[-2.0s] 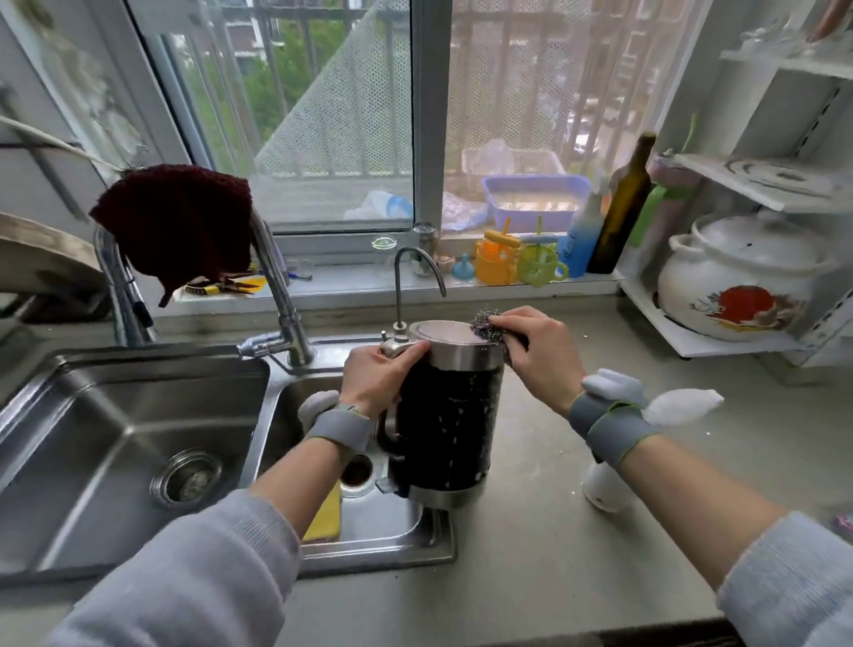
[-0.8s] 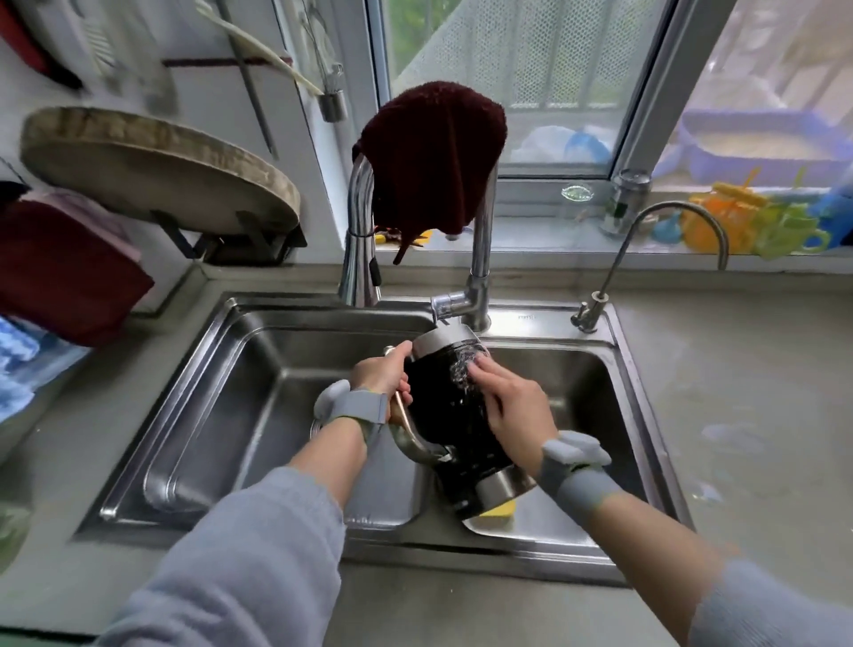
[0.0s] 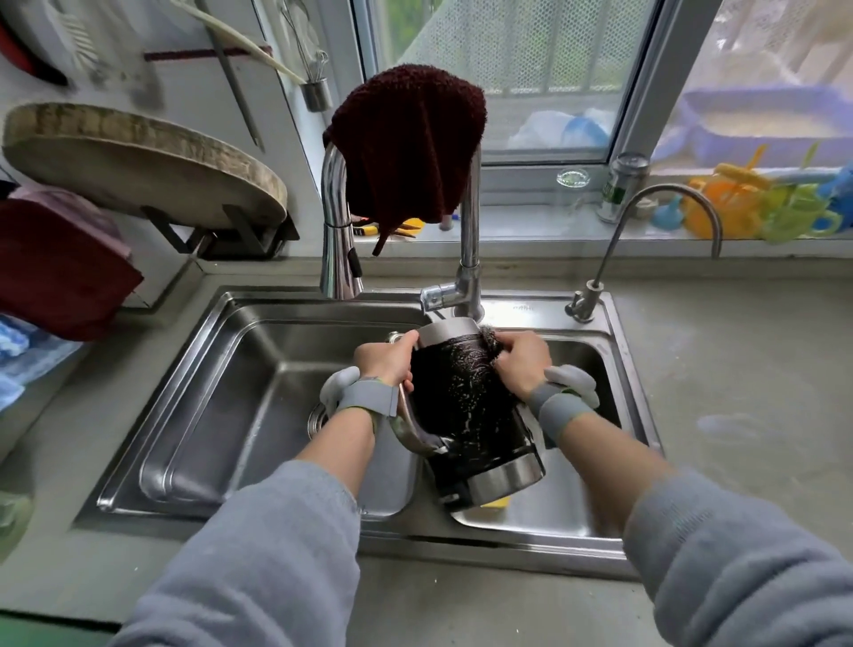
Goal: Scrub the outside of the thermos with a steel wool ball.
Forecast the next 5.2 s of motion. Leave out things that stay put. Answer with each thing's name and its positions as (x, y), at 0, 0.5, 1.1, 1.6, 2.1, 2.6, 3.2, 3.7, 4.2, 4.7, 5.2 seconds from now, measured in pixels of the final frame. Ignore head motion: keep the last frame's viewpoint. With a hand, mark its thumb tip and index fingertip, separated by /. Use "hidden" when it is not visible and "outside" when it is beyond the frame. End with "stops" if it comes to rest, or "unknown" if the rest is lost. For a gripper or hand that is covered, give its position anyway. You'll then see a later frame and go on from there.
black and steel thermos: (471, 414) (468, 408) (467, 411) (469, 409) (466, 408) (455, 409) (481, 355) (444, 395) (469, 399) (444, 407) (427, 409)
steel wool ball: (489, 344) (481, 426) (497, 408) (476, 336) (511, 382) (537, 457) (588, 347) (521, 331) (480, 364) (428, 377) (404, 411)
left hand: (418, 339)/(413, 362) (427, 338)/(418, 354) (434, 339)/(422, 349) (423, 338)/(412, 352) (417, 331)/(408, 352) (400, 333)/(393, 360) (502, 291)/(460, 318) (500, 432)/(470, 397) (480, 449)/(461, 408) (440, 491)/(428, 448) (378, 378)/(364, 384)
right hand: (503, 352)/(482, 331) (512, 460)/(478, 430) (515, 434)/(492, 403) (489, 347)/(471, 329) (521, 394)/(505, 389) (528, 441)/(511, 448) (583, 324)/(569, 313) (527, 323)/(514, 309) (478, 370)/(461, 354) (444, 380)/(427, 371) (419, 416)/(403, 411)

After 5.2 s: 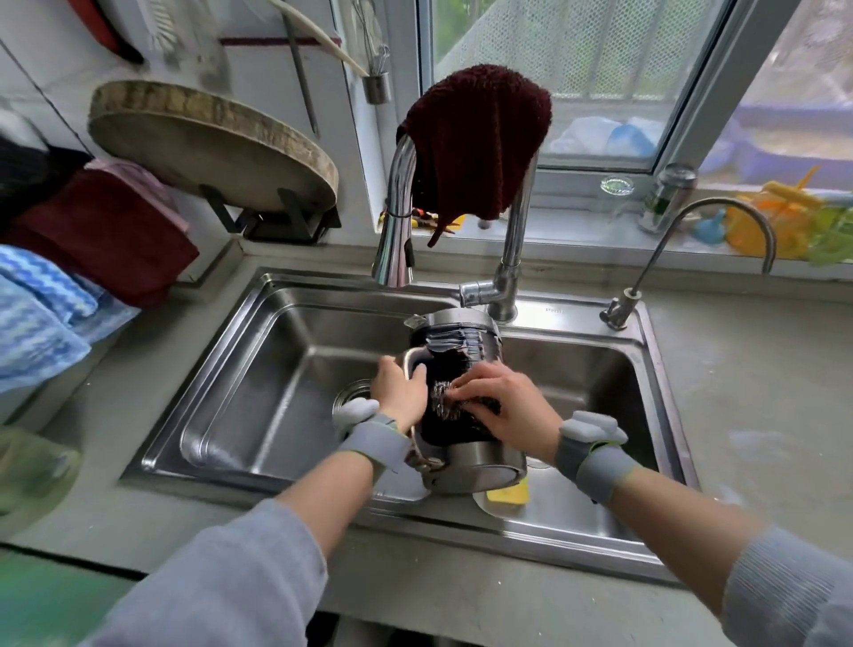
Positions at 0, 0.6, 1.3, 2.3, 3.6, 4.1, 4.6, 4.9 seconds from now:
black and steel thermos: (462, 400) (448, 403) (453, 399) (436, 401) (428, 400) (440, 399) (420, 415) (412, 436)
steel wool ball: (446, 399) (438, 407) (457, 316) (450, 319) (459, 369) (442, 395) (443, 353) (428, 387)
left hand: (418, 366)/(402, 372) (409, 344)/(397, 376) (411, 345)/(395, 371) (385, 367)/(376, 390) (382, 345)/(381, 359) (383, 378)/(392, 366) (359, 425)/(343, 423) (352, 450)/(336, 448)
right hand: (461, 405)/(446, 399) (454, 407)/(440, 405) (464, 317)/(457, 315) (463, 327)/(456, 326) (476, 364)/(459, 355) (464, 396)/(442, 392) (455, 359)/(443, 349) (444, 387)/(428, 379)

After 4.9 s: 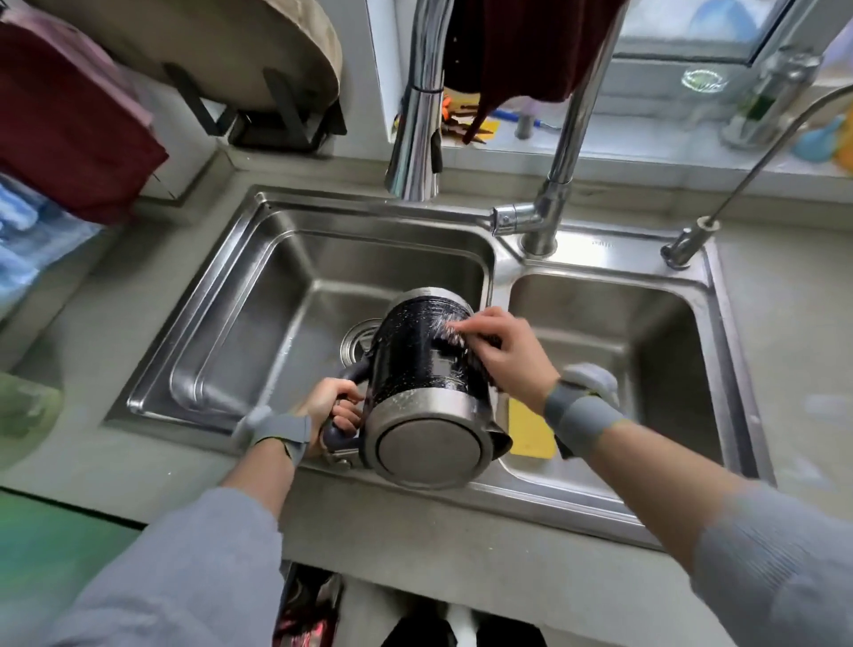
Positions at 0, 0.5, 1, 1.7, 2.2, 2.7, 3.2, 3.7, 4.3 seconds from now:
black and steel thermos: (429, 387) (426, 392) (425, 388) (399, 389) (358, 344) (348, 320) (363, 339) (355, 357) (346, 362)
steel wool ball: (450, 332) (473, 334) (510, 392) (424, 312) (382, 309) (388, 295) (372, 283) (335, 294) (332, 313)
left hand: (360, 400)/(342, 398) (353, 409)/(338, 404) (347, 377)/(337, 365) (352, 343)/(358, 339) (322, 328)/(333, 319) (369, 324)/(356, 361) (329, 285)/(365, 306) (308, 276)/(372, 298) (298, 287)/(362, 307)
right hand: (470, 333)/(450, 323) (479, 337)/(463, 325) (499, 373)/(482, 371) (437, 318)/(423, 305) (388, 320)/(380, 305) (393, 304)/(391, 291) (377, 291)/(372, 276) (344, 291)/(342, 289) (333, 314)/(339, 331)

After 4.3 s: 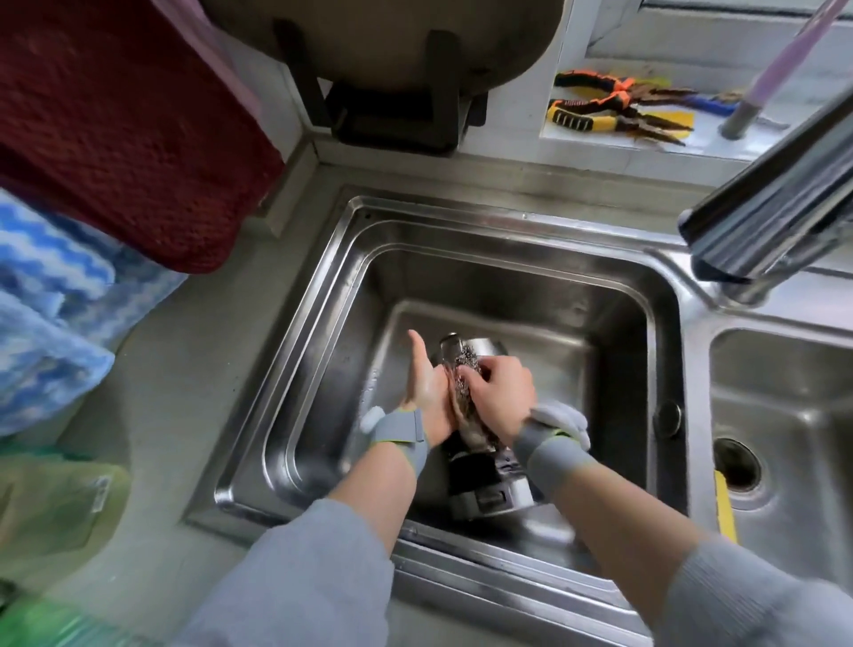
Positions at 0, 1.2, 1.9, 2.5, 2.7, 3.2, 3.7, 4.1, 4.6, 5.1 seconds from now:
black and steel thermos: (480, 434) (491, 428) (471, 422) (502, 362) (494, 363) (477, 385) (500, 394) (503, 398) (515, 400) (523, 403)
steel wool ball: (462, 368) (480, 413) (518, 403) (540, 335) (503, 342) (447, 379) (491, 327) (448, 362) (474, 405) (511, 436)
left hand: (417, 330)/(496, 357) (465, 332)/(482, 363) (447, 329)/(436, 365) (491, 373)/(480, 389) (468, 392)/(451, 368) (426, 429)/(435, 413) (439, 416)/(455, 404) (442, 423)/(446, 425) (455, 425)/(477, 401) (459, 429)/(476, 408)
right hand: (462, 369)/(475, 394) (456, 426)/(465, 426) (516, 407)/(515, 399) (557, 340)/(550, 321) (519, 361)/(504, 341) (481, 399)/(460, 389) (518, 339)/(488, 329) (484, 382)/(454, 370) (511, 435)/(484, 423) (556, 464)/(515, 435)

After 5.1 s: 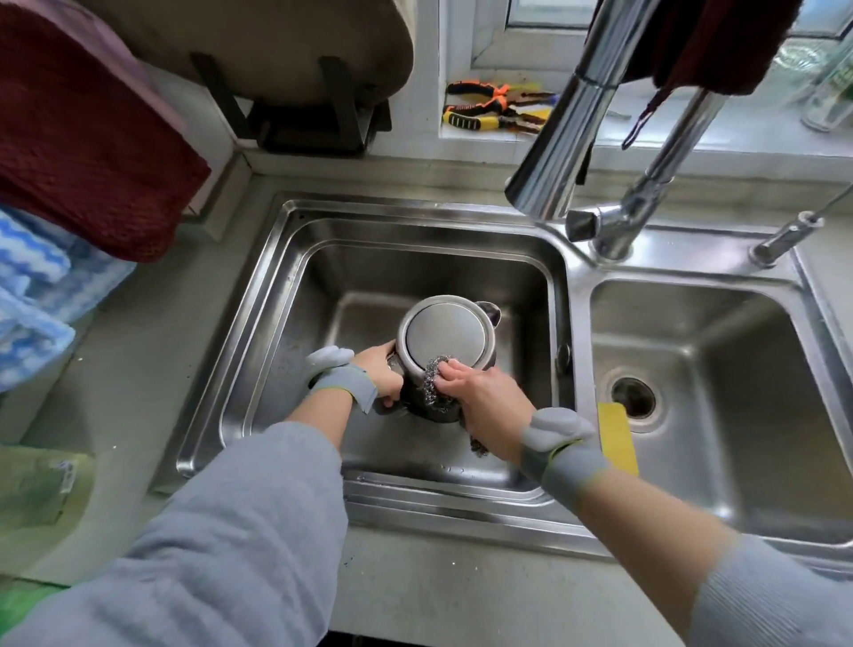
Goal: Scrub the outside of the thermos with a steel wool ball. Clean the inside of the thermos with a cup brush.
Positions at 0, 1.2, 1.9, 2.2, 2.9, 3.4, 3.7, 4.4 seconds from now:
steel wool ball: (433, 382) (432, 364) outside outside outside stops
left hand: (394, 386)/(409, 368) (413, 403)/(408, 381) (206, 263)/(218, 251) (185, 302)/(204, 288) outside outside outside outside
right hand: (471, 398)/(438, 382) (457, 354)/(425, 344) outside outside outside outside unknown

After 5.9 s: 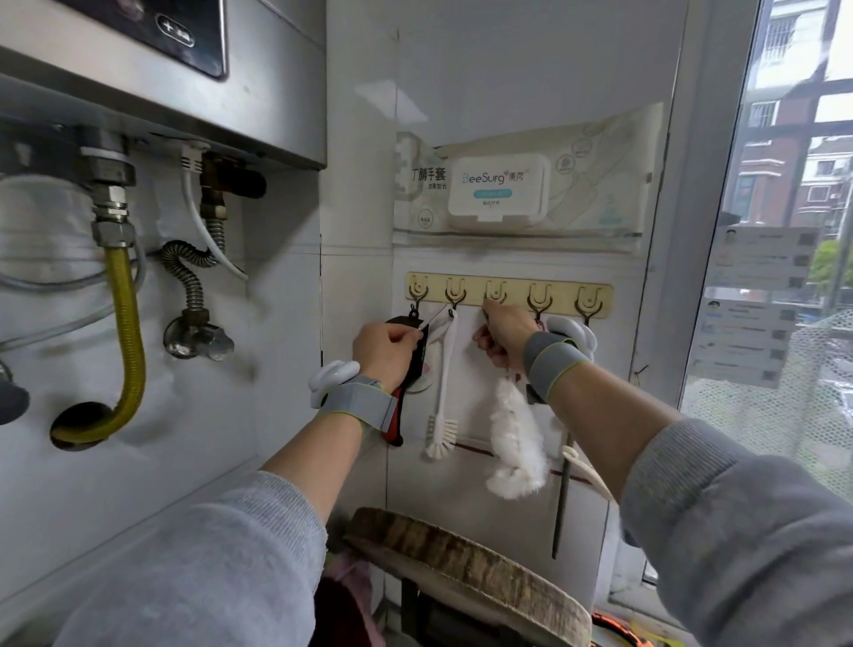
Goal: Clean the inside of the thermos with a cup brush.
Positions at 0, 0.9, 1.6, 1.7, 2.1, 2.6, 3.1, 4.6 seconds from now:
fluffy white cup brush: (513, 420) (554, 439) (572, 515) (580, 564) outside outside outside outside
slim white brush: (426, 326) (484, 336) (485, 359) (485, 359) (485, 359) (485, 359) hidden hidden
left hand: (415, 331)/(422, 333) (481, 344)/(478, 348) (596, 542)/(573, 503) (597, 606)/(573, 566) outside outside outside outside
right hand: (492, 304)/(478, 334) (536, 306)/(522, 343) (627, 339)/(592, 384) (637, 381)/(602, 429) outside outside outside outside

